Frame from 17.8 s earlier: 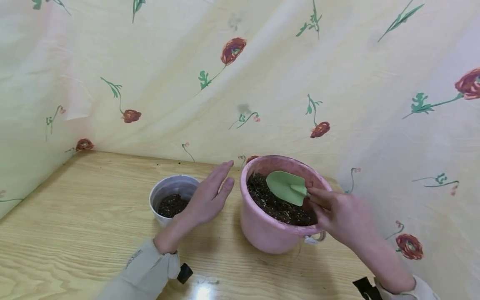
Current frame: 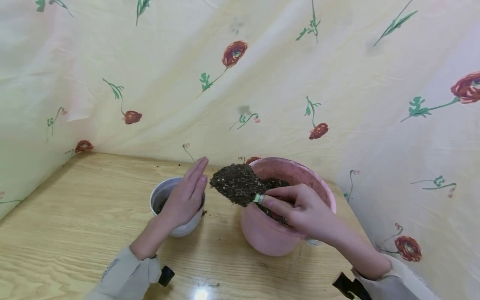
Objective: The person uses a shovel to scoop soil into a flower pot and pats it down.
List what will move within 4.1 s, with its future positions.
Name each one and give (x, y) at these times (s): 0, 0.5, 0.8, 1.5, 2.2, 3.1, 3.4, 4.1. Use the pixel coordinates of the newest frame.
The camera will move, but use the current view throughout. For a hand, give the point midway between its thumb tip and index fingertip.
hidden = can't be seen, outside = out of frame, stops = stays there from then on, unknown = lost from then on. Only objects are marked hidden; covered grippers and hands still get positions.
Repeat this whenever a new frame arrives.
small green garden shovel with wooden handle: (253, 194) (218, 191) (205, 190) (197, 202) (193, 205) (199, 199) (200, 197) (251, 188)
left hand: (215, 167) (179, 160) unknown
right hand: (270, 204) (235, 200) (220, 199) (210, 210) (213, 207) (229, 189) (228, 195) (274, 197)

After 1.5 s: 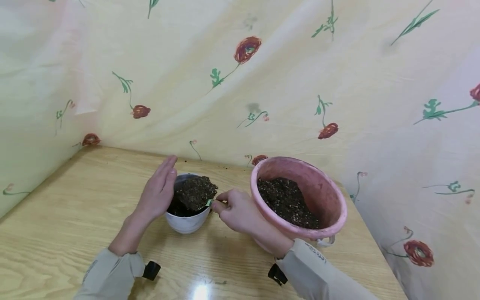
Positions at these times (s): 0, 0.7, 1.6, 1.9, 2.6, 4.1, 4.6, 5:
small green garden shovel with wooden handle: (207, 201) (203, 203) (211, 198) (211, 196) (265, 189) (313, 190) (295, 194) (293, 198)
right hand: (220, 208) (224, 206) (241, 189) (240, 194) (288, 199) (332, 194) (319, 198) (312, 202)

